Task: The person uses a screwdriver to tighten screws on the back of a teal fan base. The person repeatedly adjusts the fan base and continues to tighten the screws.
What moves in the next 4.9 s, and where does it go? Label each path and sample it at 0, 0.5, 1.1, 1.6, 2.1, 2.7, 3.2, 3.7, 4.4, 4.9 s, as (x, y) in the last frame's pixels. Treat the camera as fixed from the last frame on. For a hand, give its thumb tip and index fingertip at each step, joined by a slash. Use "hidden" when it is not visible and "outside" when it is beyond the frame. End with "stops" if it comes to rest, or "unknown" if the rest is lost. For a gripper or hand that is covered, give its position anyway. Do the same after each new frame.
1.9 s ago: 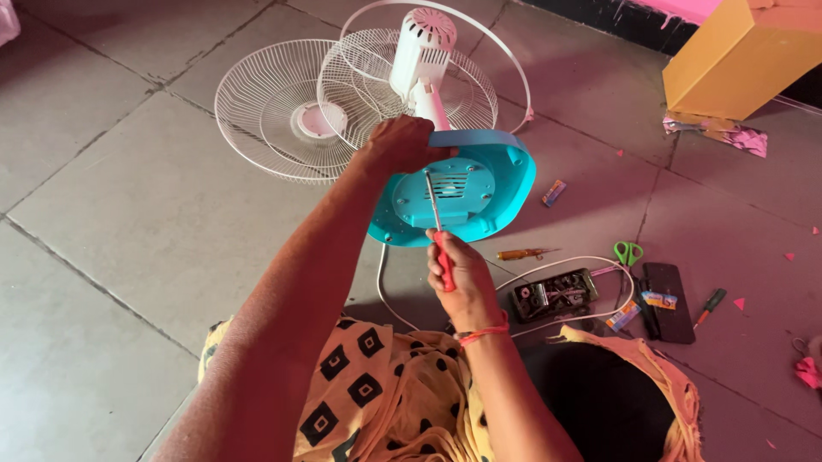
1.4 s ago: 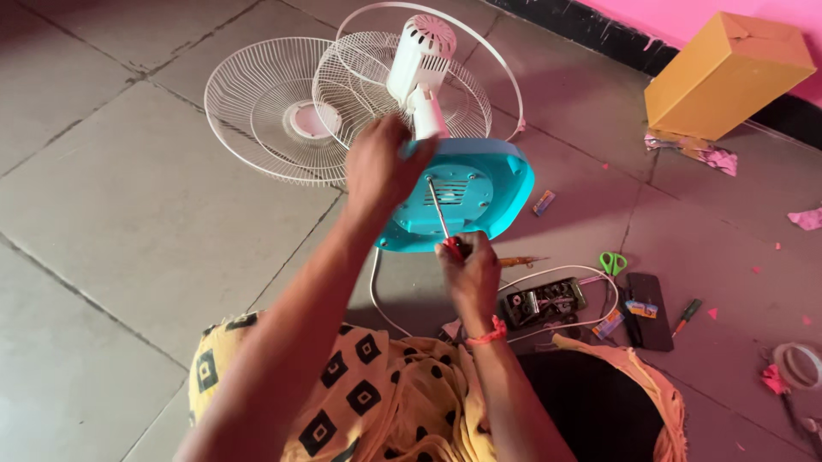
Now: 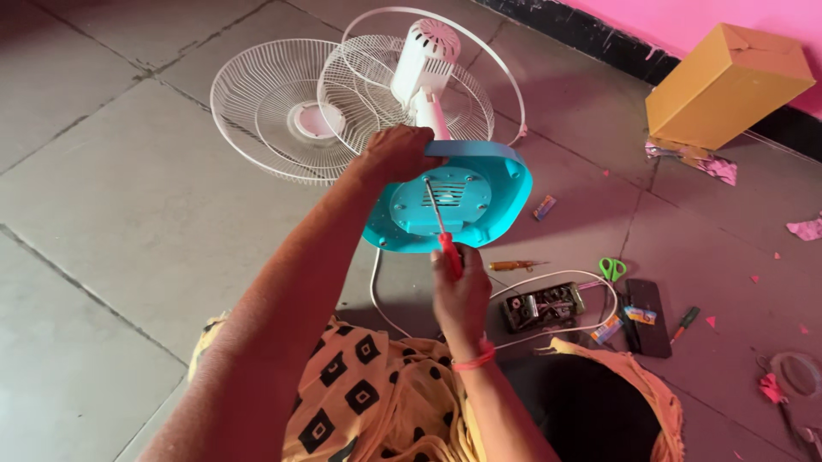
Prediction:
red-handled screwdriver: (444, 237) (441, 236) (453, 238) (505, 247) (503, 243) (504, 244) (492, 254) (437, 304) (426, 311) (426, 311)
left hand: (444, 161)/(426, 150) (446, 159)/(429, 148) (446, 170)/(429, 149) (483, 173)/(470, 153) (481, 172)/(469, 155) (483, 175)/(471, 159) (483, 177)/(470, 160) (447, 170)/(441, 148) (425, 227)/(416, 221) (423, 188)/(425, 201)
right hand: (441, 253)/(449, 246) (428, 255)/(438, 239) (450, 250)/(464, 233) (506, 257)/(502, 252) (499, 250)/(492, 251) (486, 249)/(494, 251) (474, 262)/(490, 257) (443, 300)/(443, 299) (465, 181)/(463, 187) (459, 181)/(469, 190)

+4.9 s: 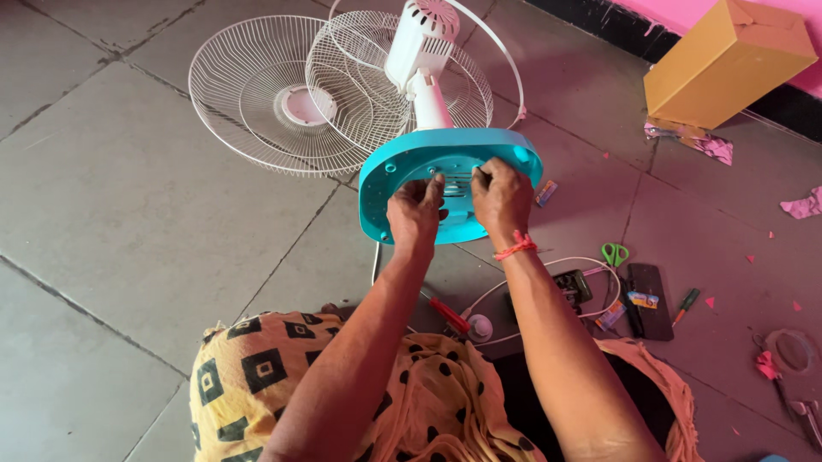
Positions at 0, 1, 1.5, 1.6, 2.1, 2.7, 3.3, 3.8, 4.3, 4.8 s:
table fan with teal base: (451, 175) (458, 174) (454, 175) (454, 175) (454, 175) (454, 175) (454, 175) (471, 175) stops
red-handled screwdriver: (437, 304) (437, 304) (434, 301) (438, 300) (455, 244) (451, 244) (455, 240) (457, 235) (467, 241) (465, 240)
left hand: (436, 176)/(437, 190) (432, 167)/(438, 179) (428, 194)/(434, 205) (435, 200)/(437, 208) (446, 191)/(455, 197) (447, 189)/(454, 194) (444, 182)/(434, 188) (481, 157)/(461, 133) (474, 158)/(454, 142) (470, 155)/(453, 143)
right hand: (473, 168)/(483, 178) (475, 173)/(485, 178) (436, 317)/(446, 303) (441, 303)/(451, 301) (460, 259)/(447, 269) (460, 258)/(441, 266) (470, 254)/(448, 260) (465, 237)/(454, 240) (466, 246)/(457, 244) (465, 245)/(456, 243)

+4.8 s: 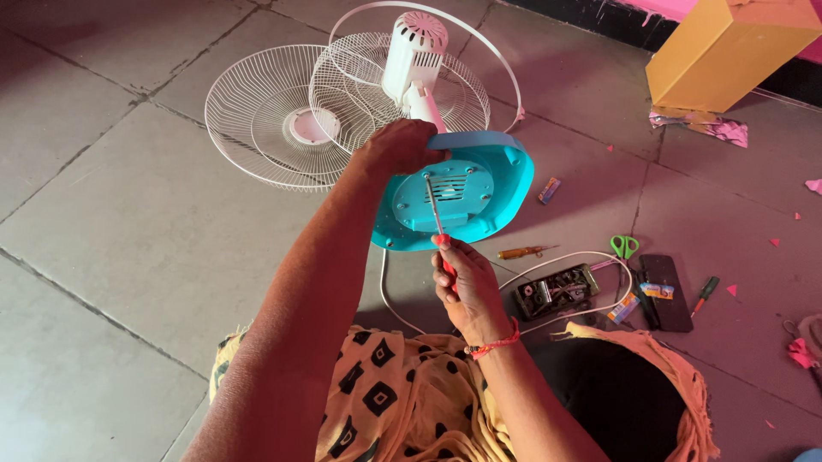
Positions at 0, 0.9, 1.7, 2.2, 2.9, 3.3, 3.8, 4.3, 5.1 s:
red-handled screwdriver: (441, 239) (445, 239) (451, 242) (452, 243) (452, 244) (451, 241) (448, 241) (456, 246) (488, 248)
left hand: (447, 159)/(432, 149) (447, 161)/(431, 150) (452, 163)/(439, 150) (453, 165)/(438, 153) (451, 164)/(438, 153) (451, 164)/(439, 153) (452, 165)/(436, 152) (452, 167)/(436, 150) (471, 209)/(476, 218)
right hand: (444, 244)/(436, 243) (443, 243)/(440, 243) (454, 246)/(452, 246) (456, 245)/(453, 245) (456, 247)/(454, 247) (460, 244)/(444, 240) (442, 242)/(455, 229) (442, 246)/(462, 239) (495, 266)/(487, 266)

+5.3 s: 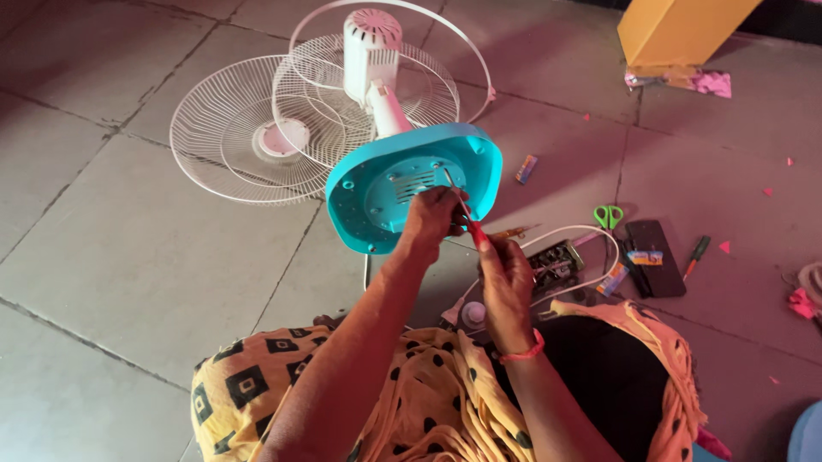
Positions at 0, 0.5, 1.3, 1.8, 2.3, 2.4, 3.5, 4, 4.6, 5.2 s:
red-handled screwdriver: (473, 227) (468, 224) (471, 220) (475, 221) (475, 220) (472, 223) (476, 220) (476, 215) (391, 198) (327, 202)
left hand: (455, 191)/(465, 199) (446, 188)/(458, 196) (456, 146)/(430, 134) (458, 148)/(435, 139) (453, 147)/(430, 138) (454, 147)/(431, 137) (453, 147)/(431, 135) (451, 144)/(430, 133) (399, 195)/(400, 200) (347, 205)/(328, 190)
right hand: (485, 243)/(480, 242) (480, 239)/(476, 238) (487, 227)/(464, 232) (476, 230)/(479, 229) (470, 227)/(489, 215) (472, 227)/(480, 223) (477, 222)/(485, 222) (473, 218)/(484, 218) (437, 220)/(436, 221) (445, 161)/(443, 170)

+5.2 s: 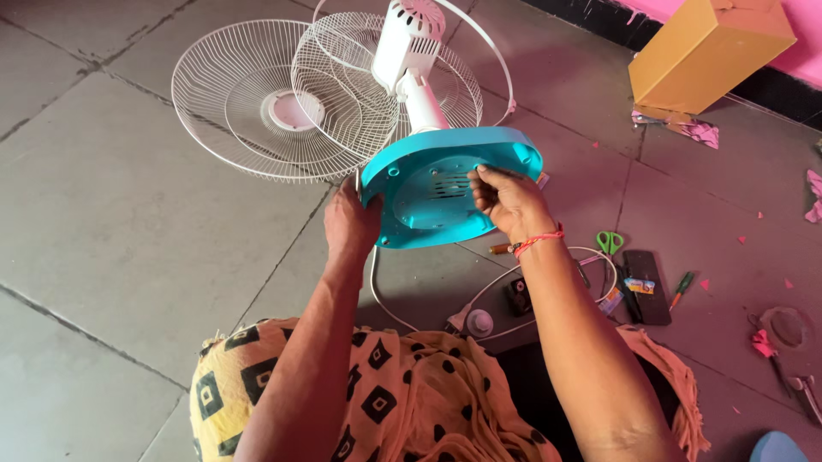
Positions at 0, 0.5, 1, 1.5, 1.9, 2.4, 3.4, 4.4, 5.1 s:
red-handled screwdriver: (358, 187) (364, 271) (366, 276) (364, 279) (365, 281) (372, 277) (372, 259) (448, 249) (453, 238)
left hand: (379, 195)/(359, 176) (369, 212)/(358, 208) (369, 211)/(360, 211) (370, 211)/(365, 214) (362, 207)/(347, 193) (373, 205)/(367, 191) (365, 191)/(370, 177) (444, 196)/(445, 197) (438, 192)/(443, 181)
right hand: (481, 168)/(477, 176) (470, 167)/(475, 180) (470, 177)/(483, 177) (475, 183)/(486, 188) (466, 266)/(474, 259) (485, 232)/(487, 235) (430, 169)/(426, 182) (438, 276)/(429, 272) (447, 265)/(442, 261)

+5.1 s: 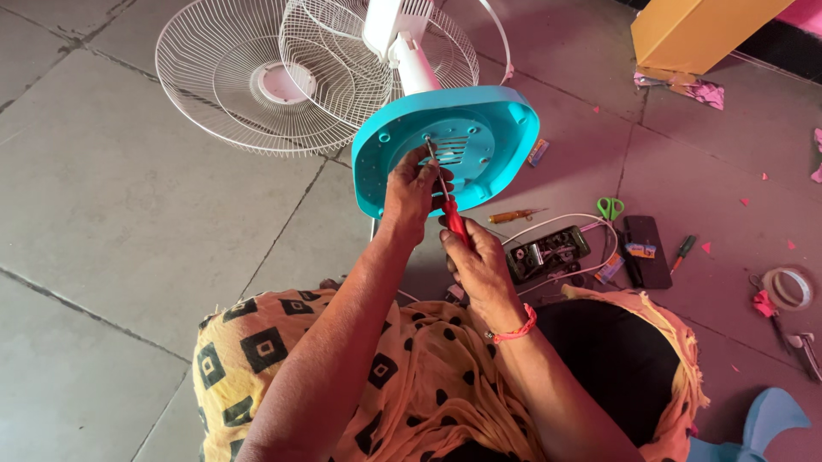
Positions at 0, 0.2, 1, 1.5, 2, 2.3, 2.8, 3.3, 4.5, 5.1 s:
table fan with teal base: (446, 141) (446, 141) (460, 148) stops
red-handled screwdriver: (450, 207) (449, 206) (468, 201) (476, 212) (477, 207) (475, 204) (477, 208) (475, 206) (461, 205) (467, 199)
left hand: (433, 161)/(438, 150) (434, 160)/(438, 147) (445, 119)/(435, 107) (432, 118)/(432, 106) (422, 114)/(430, 106) (421, 115)/(431, 105) (423, 115)/(431, 107) (421, 115)/(431, 106) (420, 113)/(428, 108) (430, 118)/(425, 106)
right hand: (444, 234)/(439, 230) (450, 229)/(443, 230) (468, 206)/(473, 192) (478, 223)/(478, 211) (478, 215)/(476, 202) (476, 215)/(476, 203) (478, 216)/(477, 203) (478, 216)/(475, 203) (469, 206)/(452, 213) (468, 207)/(473, 202)

